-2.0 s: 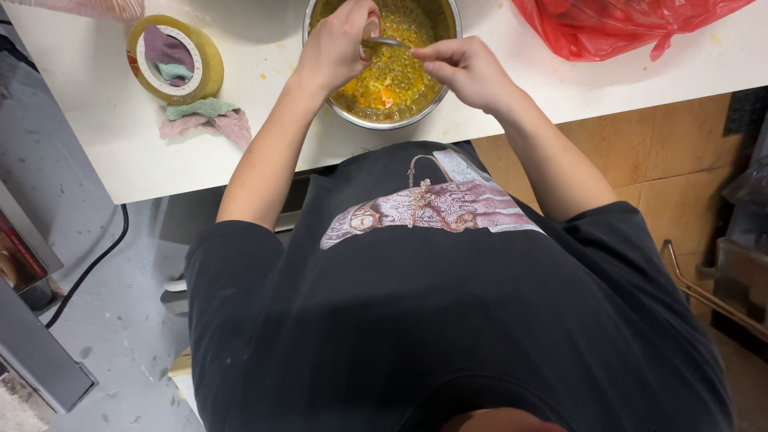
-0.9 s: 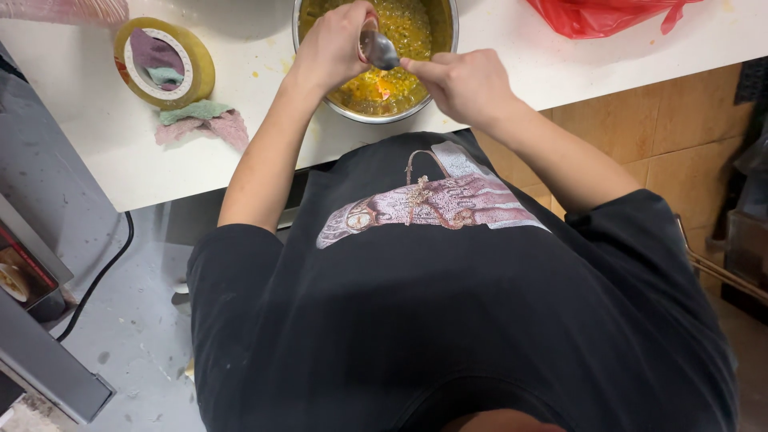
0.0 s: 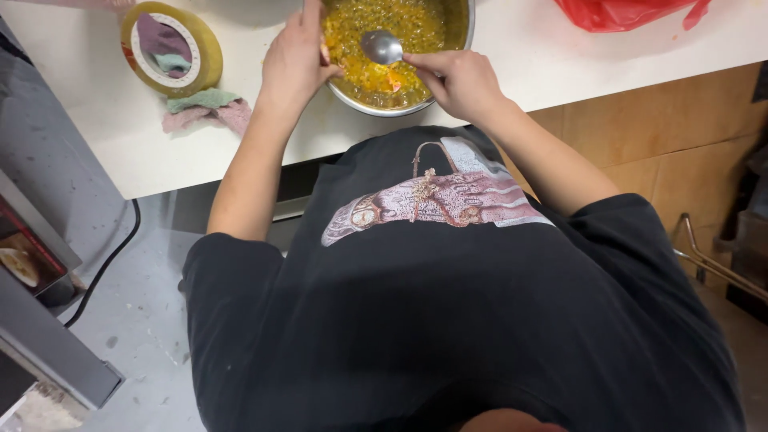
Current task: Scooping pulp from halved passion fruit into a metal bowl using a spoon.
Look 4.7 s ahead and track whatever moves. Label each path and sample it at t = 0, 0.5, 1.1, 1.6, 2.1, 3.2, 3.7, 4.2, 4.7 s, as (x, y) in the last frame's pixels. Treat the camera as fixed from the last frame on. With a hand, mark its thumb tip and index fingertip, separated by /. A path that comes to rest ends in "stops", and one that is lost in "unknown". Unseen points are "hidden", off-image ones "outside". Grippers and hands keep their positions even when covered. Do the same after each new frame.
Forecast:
metal spoon: (386, 49) (345, 51) (353, 52) (334, 54) (338, 47) (340, 53) stops
purple passion fruit half: (324, 48) (307, 50) (307, 51) (309, 53) (298, 45) (309, 51) stops
left hand: (339, 73)/(319, 6) (323, 74)/(302, 23) (326, 72)/(303, 26) (326, 75)/(304, 21) (323, 69)/(298, 7) (332, 81)/(306, 19) (328, 81)/(306, 17) stops
right hand: (420, 70)/(407, 56) (381, 70)/(366, 57) (383, 75)/(367, 61) (367, 75)/(352, 62) (372, 74)/(356, 60) (372, 76)/(354, 61) (378, 80)/(361, 65) stops

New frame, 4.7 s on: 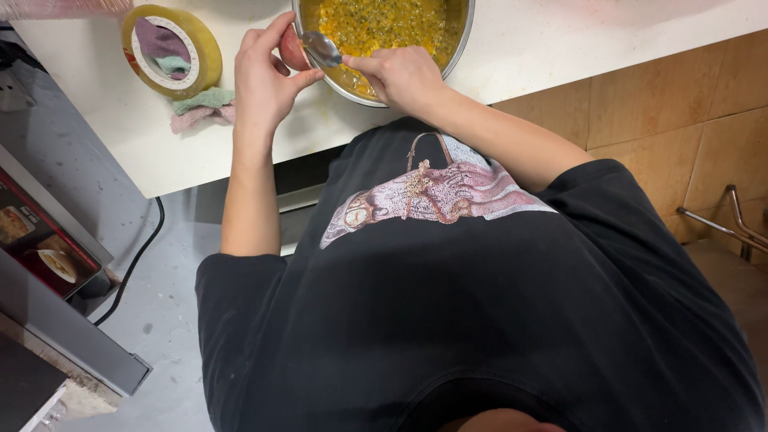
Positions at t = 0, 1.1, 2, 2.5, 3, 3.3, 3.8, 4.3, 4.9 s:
metal spoon: (325, 50) (349, 37) (471, 57) (459, 65) (445, 41) outside (362, 36) (332, 49) (318, 53)
purple passion fruit half: (294, 48) (290, 42) outside outside stops
purple passion fruit half: hidden hidden hidden hidden hidden (330, 9) (329, 46) (313, 50) (315, 41)
left hand: (320, 78)/(292, 12) (313, 66)/(269, 17) outside unknown
right hand: (368, 75)/(344, 62) (383, 59)/(371, 47) (482, 73)/(471, 57) (489, 78)/(472, 66) (487, 65)/(472, 50) (468, 33)/(455, 9) (406, 67)/(392, 44) (378, 77)/(362, 54) (358, 75)/(340, 58)

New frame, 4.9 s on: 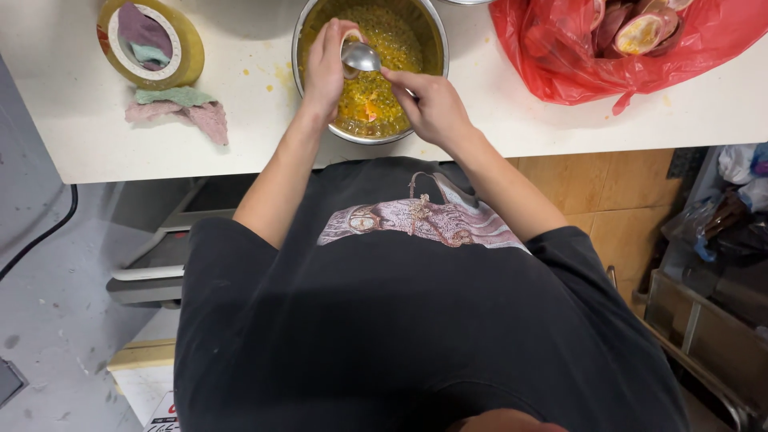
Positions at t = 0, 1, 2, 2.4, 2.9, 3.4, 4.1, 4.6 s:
metal spoon: (365, 59) (365, 75) (368, 76) (371, 71) (372, 63) (392, 72) (339, 88) (349, 84)
purple passion fruit half: (350, 52) (350, 53) (360, 51) (358, 50) (359, 52) (353, 58) (320, 65) (322, 64)
left hand: (330, 26)/(356, 31) (336, 29)/(357, 34) (345, 33)/(365, 37) (338, 31)/(360, 34) (342, 28)/(363, 31) (345, 43)/(353, 43) (310, 47)/(313, 48) (308, 50)/(310, 41)
right hand: (395, 88)/(383, 69) (398, 93)/(386, 80) (395, 98)/(402, 103) (398, 93)/(398, 97) (398, 87)/(394, 94) (418, 96)/(413, 103) (367, 112)/(367, 110) (372, 108)/(371, 110)

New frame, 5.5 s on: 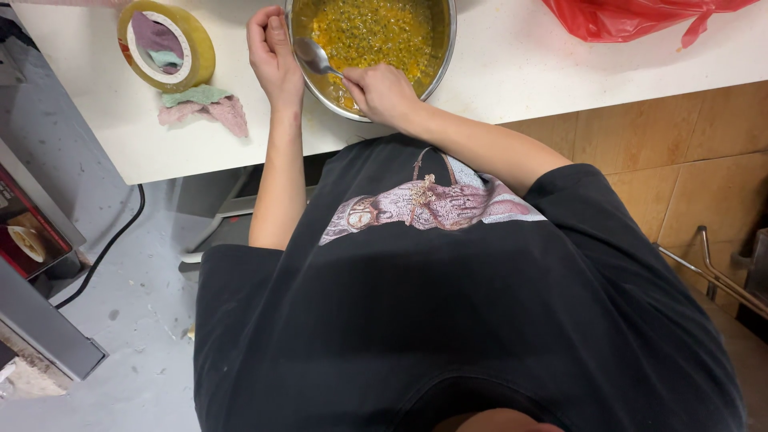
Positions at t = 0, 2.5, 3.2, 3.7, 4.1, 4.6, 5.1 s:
metal spoon: (316, 58) (444, 52) (330, 72) (307, 58) (311, 61) (316, 71) (307, 70)
purple passion fruit half: (282, 34) outside outside hidden hidden hidden hidden
right hand: (345, 81)/(350, 85) (470, 89)/(465, 83) (373, 100)/(359, 75) (350, 85)/(334, 65) (357, 84)/(340, 70) (356, 91)/(342, 79) (347, 94)/(329, 82)

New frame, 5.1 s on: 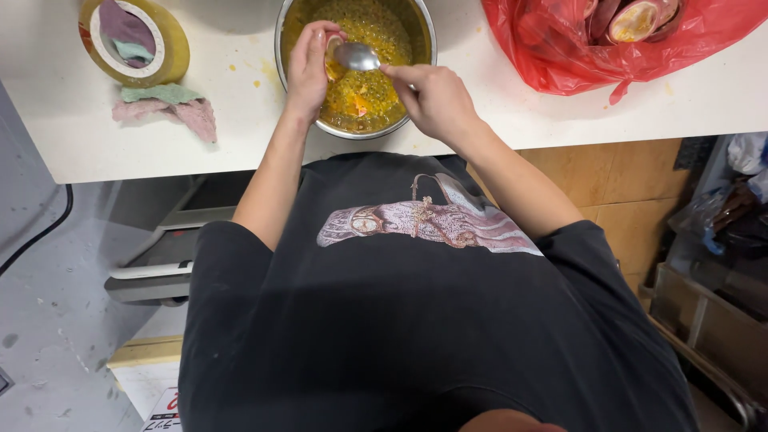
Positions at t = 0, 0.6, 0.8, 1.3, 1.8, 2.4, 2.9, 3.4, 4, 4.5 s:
metal spoon: (361, 58) (342, 69) (363, 70) (351, 79) (360, 64) (359, 73) (384, 74) (346, 88) stops
purple passion fruit half: (334, 54) (328, 47) (329, 60) (334, 57) (334, 54) (338, 61) (333, 56) (328, 66) stops
left hand: (319, 32)/(339, 31) (311, 25)/(333, 27) (310, 31)/(331, 33) (316, 32)/(336, 33) (318, 33)/(337, 28) (324, 39)/(343, 37) (313, 31)/(333, 33) (317, 50)/(332, 54) (306, 45)/(325, 48) (310, 47)/(327, 47)
right hand: (396, 87)/(380, 73) (380, 92)/(366, 77) (392, 89)/(383, 80) (386, 98)/(375, 86) (397, 93)/(382, 86) (392, 102)/(395, 99) (410, 102)/(410, 99) (379, 110)/(380, 108) (378, 104)/(374, 99) (380, 102)/(373, 113)

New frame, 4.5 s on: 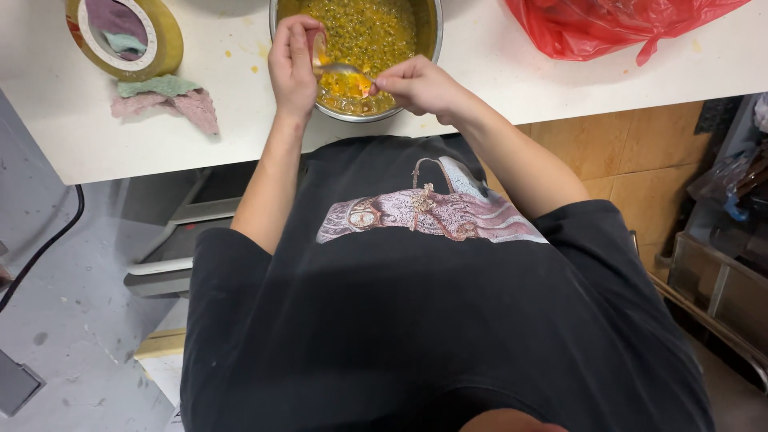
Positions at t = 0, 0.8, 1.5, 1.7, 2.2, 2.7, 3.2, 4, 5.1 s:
metal spoon: (342, 70) (340, 61) (317, 83) (319, 86) (340, 62) (320, 72) (320, 75) (315, 74) (376, 56)
purple passion fruit half: (318, 49) (294, 59) (291, 55) (290, 55) (292, 56) (290, 46) (289, 53) (286, 57) (290, 37)
left hand: (297, 28)/(316, 27) (270, 33)/(292, 32) (278, 39)/(283, 36) (277, 38)/(282, 35) (268, 37)/(282, 31) (276, 28)/(284, 32) (272, 29)/(278, 27) (268, 23)/(277, 31) (273, 18)/(277, 7)
right hand: (377, 83)/(370, 96) (376, 86)/(375, 84) (350, 104)/(344, 97) (352, 108)/(348, 103) (370, 93)/(364, 89) (354, 101)/(350, 94) (355, 101)/(350, 93) (348, 101)/(340, 94) (406, 91)/(400, 86)

